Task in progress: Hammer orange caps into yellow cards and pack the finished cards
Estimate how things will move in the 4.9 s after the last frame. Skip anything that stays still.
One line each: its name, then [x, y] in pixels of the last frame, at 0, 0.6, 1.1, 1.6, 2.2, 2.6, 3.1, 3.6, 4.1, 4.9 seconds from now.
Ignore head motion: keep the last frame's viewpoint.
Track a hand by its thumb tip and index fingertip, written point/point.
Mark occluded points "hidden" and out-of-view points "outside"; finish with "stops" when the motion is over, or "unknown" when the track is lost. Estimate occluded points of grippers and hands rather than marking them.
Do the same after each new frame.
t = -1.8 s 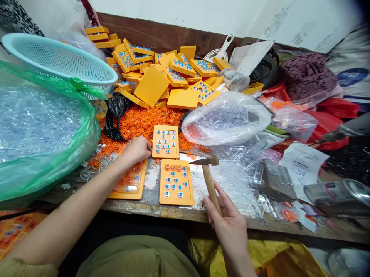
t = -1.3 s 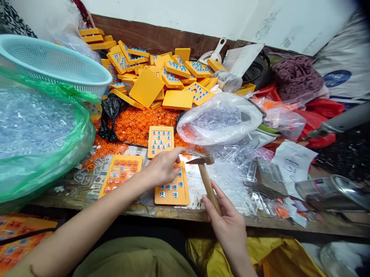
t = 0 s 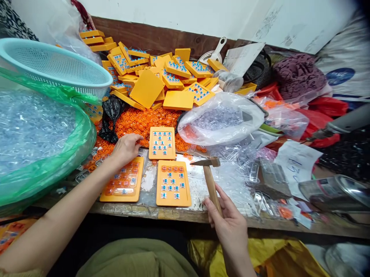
wooden-handled hammer: [212, 191] [212, 197] [210, 201] [210, 204] [213, 199] [211, 196] [219, 192] [221, 196] [209, 202] [208, 193]
left hand: [139, 145]/[144, 141] [182, 172]/[192, 163] [184, 173]/[186, 176] [184, 179]/[187, 182] [182, 177]/[186, 163] [181, 176]/[184, 161] [183, 158]/[187, 157] [178, 166]/[182, 167] [174, 181]/[177, 176] [147, 146]/[150, 145]
right hand: [208, 197]/[214, 183] [208, 206]/[212, 191] [208, 211]/[209, 195] [209, 216]/[210, 200] [210, 210]/[211, 195] [211, 209]/[212, 190] [212, 201]/[221, 187] [213, 200]/[225, 187] [206, 214]/[209, 197] [203, 201]/[209, 186]

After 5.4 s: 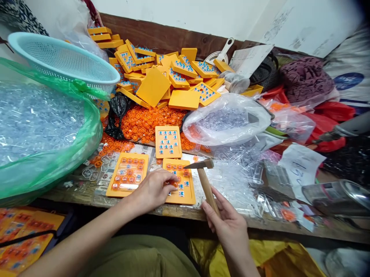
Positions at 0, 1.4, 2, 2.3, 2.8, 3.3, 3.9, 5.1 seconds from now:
wooden-handled hammer: [208, 192] [215, 194] [207, 201] [200, 205] [205, 203] [213, 200] [208, 208] [205, 216]
left hand: [173, 186]/[178, 185] [149, 147]/[151, 143] [172, 186]/[173, 188] [171, 186]/[174, 188] [167, 178]/[167, 181] [159, 164]/[160, 169] [182, 186]/[185, 179] [171, 195]/[175, 198]
right hand: [204, 201]/[208, 187] [208, 203]/[214, 189] [205, 214]/[206, 196] [205, 222]/[201, 200] [205, 217]/[203, 198] [209, 212]/[213, 196] [212, 226]/[209, 205] [206, 231]/[205, 211]

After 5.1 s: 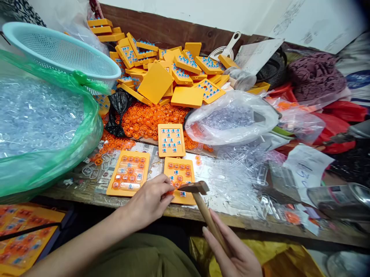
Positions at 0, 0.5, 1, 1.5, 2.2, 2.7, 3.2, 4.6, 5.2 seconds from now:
wooden-handled hammer: [208, 219] [202, 220] [199, 219] [203, 188] [197, 199] stops
yellow card with blue squares and some orange caps: [180, 181] [180, 181] [180, 181] [184, 181] [175, 192] [175, 194] [176, 195] [193, 199] [192, 195]
left hand: [172, 195]/[176, 198] [171, 194]/[176, 195] [166, 194]/[169, 181] [180, 176]/[168, 164] [166, 185]/[164, 173] [168, 182]/[167, 172] [168, 183]/[170, 172] [194, 198]/[185, 184] [189, 192]/[182, 182]
right hand: [208, 233]/[207, 212] [205, 237]/[203, 213] [203, 234]/[199, 212] [198, 186]/[200, 174] [206, 176]/[196, 174] [200, 176]/[194, 171] [180, 188]/[176, 182] [201, 201]/[200, 177] [200, 190]/[200, 174]

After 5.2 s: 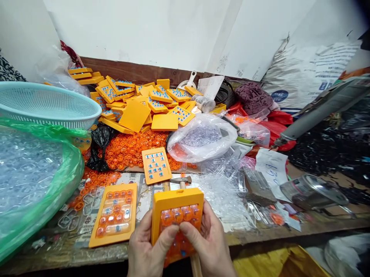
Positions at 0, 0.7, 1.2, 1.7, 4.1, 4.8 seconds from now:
yellow card with blue squares and some orange caps: [178, 224] [174, 213] [171, 212] [171, 213] hidden [174, 217]
left hand: [175, 221]/[169, 210] [157, 204]/[162, 195] [165, 212]/[160, 192] [169, 219]/[161, 194] unknown
right hand: [183, 217]/[184, 198] [183, 137]/[185, 133] [190, 193]/[185, 191] [186, 210]/[186, 201] [16, 176]/outside [167, 216]/[159, 218]

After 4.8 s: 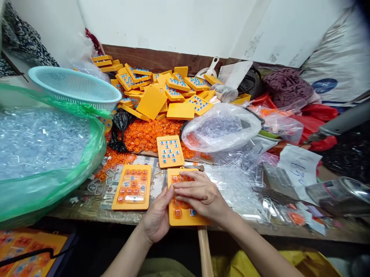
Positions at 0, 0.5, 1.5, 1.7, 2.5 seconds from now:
yellow card with blue squares and some orange caps: [186, 197] [183, 193] [183, 189] [181, 187] [177, 184]
left hand: [174, 186]/[180, 178] [176, 184]/[180, 175] [184, 206]/[176, 175] [188, 211]/[181, 177] [183, 201]/[176, 178]
right hand: [180, 194]/[173, 194] [184, 196]/[174, 192] [202, 159]/[197, 153] [207, 177]/[206, 166] [191, 203]/[194, 189]

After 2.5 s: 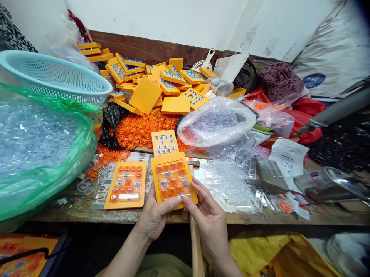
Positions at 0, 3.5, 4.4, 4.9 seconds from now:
wooden-handled hammer: [193, 205] [194, 199] [216, 192] [218, 190]
yellow card with blue squares: [165, 145] [168, 147] [166, 182] [166, 182]
left hand: [180, 198]/[172, 175] [163, 151]/[150, 144] [194, 170]/[199, 171] [194, 172]/[196, 171]
right hand: [187, 199]/[191, 184] [190, 189]/[198, 177] [204, 190]/[213, 182] [206, 189]/[215, 180]

